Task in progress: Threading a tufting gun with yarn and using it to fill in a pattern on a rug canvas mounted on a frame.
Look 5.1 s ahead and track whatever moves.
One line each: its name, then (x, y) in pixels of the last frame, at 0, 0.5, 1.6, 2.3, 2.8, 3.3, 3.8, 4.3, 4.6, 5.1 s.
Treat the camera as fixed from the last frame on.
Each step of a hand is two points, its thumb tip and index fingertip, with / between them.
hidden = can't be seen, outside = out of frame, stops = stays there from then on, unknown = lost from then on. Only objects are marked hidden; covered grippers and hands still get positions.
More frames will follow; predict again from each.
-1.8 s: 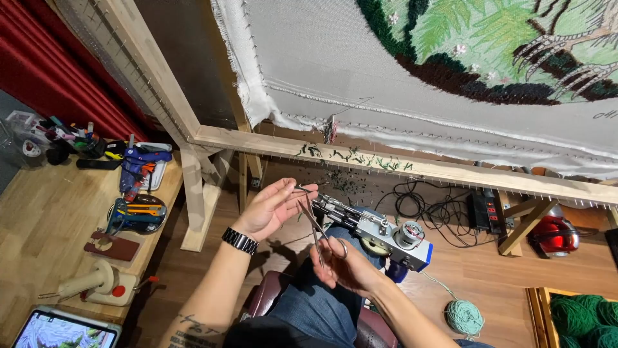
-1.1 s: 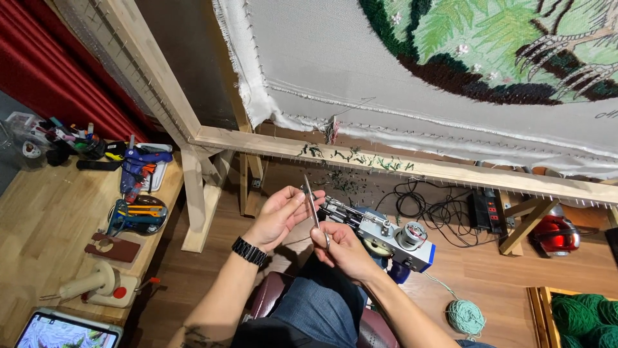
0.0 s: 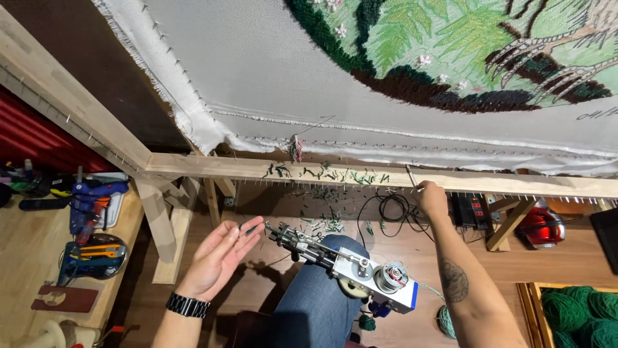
wire yarn threader with a red and white tassel: (295, 147) (295, 147) hidden (267, 209) (253, 258) (252, 253) (265, 255) (263, 257) (270, 249) (271, 247)
dark green yarn strand: (251, 230) (258, 226) (341, 185) (326, 191) (293, 210) (280, 215) (277, 220) (284, 211) (274, 221) (274, 223)
left hand: (236, 232)/(239, 233) (243, 222)/(245, 223) (337, 120)/(337, 117) (273, 184)/(276, 180) (262, 235)/(267, 227) (267, 230)/(271, 219) (269, 232)/(275, 218) (268, 228)/(274, 220) (270, 227)/(273, 212) (270, 228)/(277, 221)
right hand: (414, 194)/(417, 190) (304, 209)/(297, 193) (346, 178)/(336, 178) (331, 187)/(325, 190) (299, 212)/(294, 208) (278, 225)/(282, 217) (275, 225)/(284, 224) (284, 218)/(283, 209) (270, 230)/(276, 225) (270, 228)/(273, 225)

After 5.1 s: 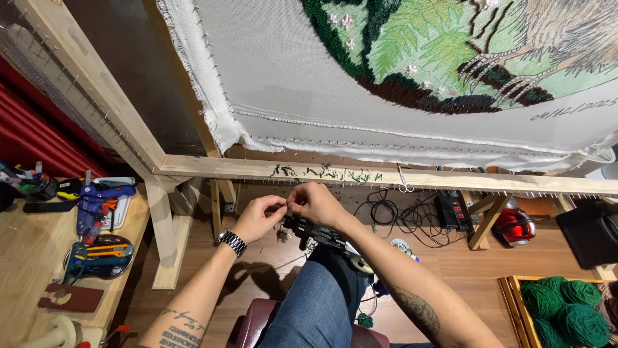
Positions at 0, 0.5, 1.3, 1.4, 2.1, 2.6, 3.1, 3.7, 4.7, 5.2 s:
wire yarn threader with a red and white tassel: (282, 233) (277, 238) (279, 235) (278, 236) hidden hidden hidden hidden (294, 183) (374, 144)
dark green yarn strand: (289, 204) (291, 202) (288, 205) (286, 206) (291, 210) (290, 212) (271, 224) hidden hidden (273, 227)
left hand: (286, 209)/(291, 204) (282, 213)/(289, 199) (282, 211)/(285, 209) (279, 213)/(281, 210) (280, 225)/(285, 207) (280, 222)/(283, 216) (246, 254)/(249, 248) (208, 263)/(214, 257) (289, 167)/(287, 161) (263, 231)/(268, 219)
right hand: (287, 207)/(288, 206) (291, 206)/(290, 207) (291, 205)/(291, 206) (290, 204)/(289, 204) (291, 213)/(293, 212) (286, 217)/(292, 215) (284, 213)/(288, 211) (287, 198)/(304, 198) (327, 134)/(323, 130) (404, 114)/(400, 109)

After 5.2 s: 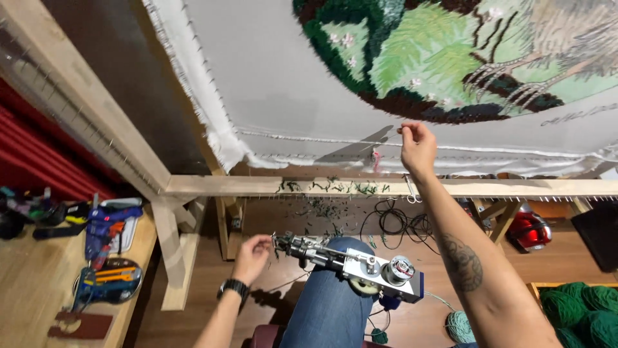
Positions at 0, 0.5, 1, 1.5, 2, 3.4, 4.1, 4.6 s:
silver and blue tufting gun: (357, 266) (351, 265) (350, 266) (362, 268) (438, 247) (549, 241) (526, 223) (533, 235)
wire yarn threader with a red and white tassel: (376, 159) (357, 166) stops
dark green yarn strand: (276, 247) (276, 247) (276, 247) (276, 247) (276, 247) (276, 247) (276, 247) (429, 152)
left hand: (266, 253)/(271, 240) (297, 270)/(285, 263) (305, 263)/(300, 277) (305, 258)/(307, 269) (357, 223)/(357, 229) (457, 225)/(411, 188) (384, 238)/(385, 218) (429, 217)/(422, 211)
right hand: (405, 128)/(400, 123) (385, 134)/(390, 134) (402, 260)/(380, 253) (381, 302)/(380, 284) (450, 293)/(444, 292) (543, 296)/(540, 296) (521, 275)/(520, 273) (526, 287)/(526, 285)

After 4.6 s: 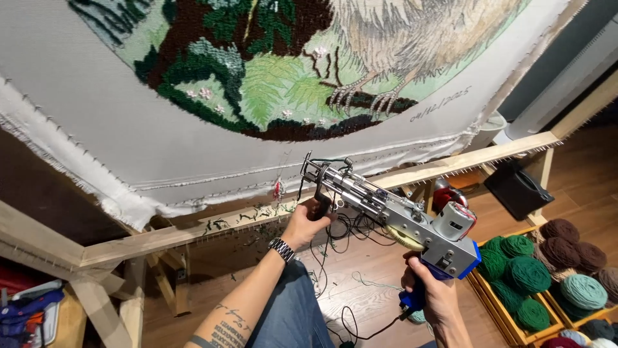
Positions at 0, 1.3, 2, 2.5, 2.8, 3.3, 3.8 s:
silver and blue tufting gun: (401, 216) (425, 208) (416, 203) (409, 198) (409, 199) (411, 197) (406, 201)
dark green yarn strand: (328, 160) (348, 149) (332, 147) (328, 141) (324, 142) (325, 139) (319, 146)
left hand: (332, 220)/(327, 216) (351, 210)/(346, 221) (336, 216)/(349, 216) (329, 213)/(345, 210) (327, 216)/(337, 210) (342, 195)/(346, 185) (340, 197)/(339, 201)
right hand: (410, 259)/(413, 257) (435, 256)/(434, 250) (431, 251)/(426, 245) (426, 245)/(424, 241) (424, 245)/(425, 240) (424, 241)/(423, 238) (446, 241)/(416, 235)

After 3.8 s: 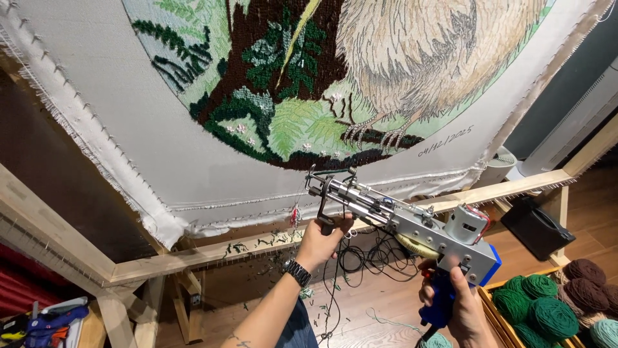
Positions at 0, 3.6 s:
silver and blue tufting gun: (413, 226) (346, 220)
dark green yarn strand: (333, 174) (263, 187)
left hand: (352, 220)/(351, 225) (291, 228)/(292, 224)
right hand: (453, 266)/(425, 261) (383, 273)/(380, 282)

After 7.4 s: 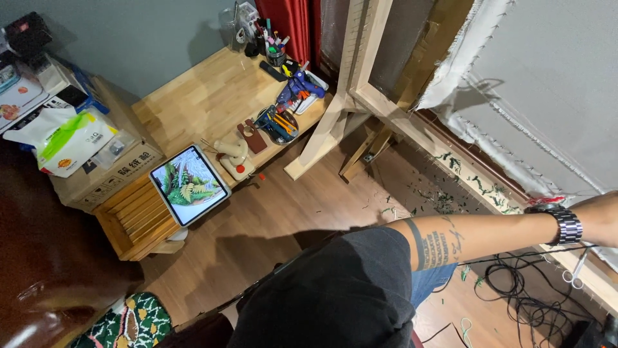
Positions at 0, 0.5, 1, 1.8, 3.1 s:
dark green yarn strand: hidden (510, 252) (527, 241) hidden outside

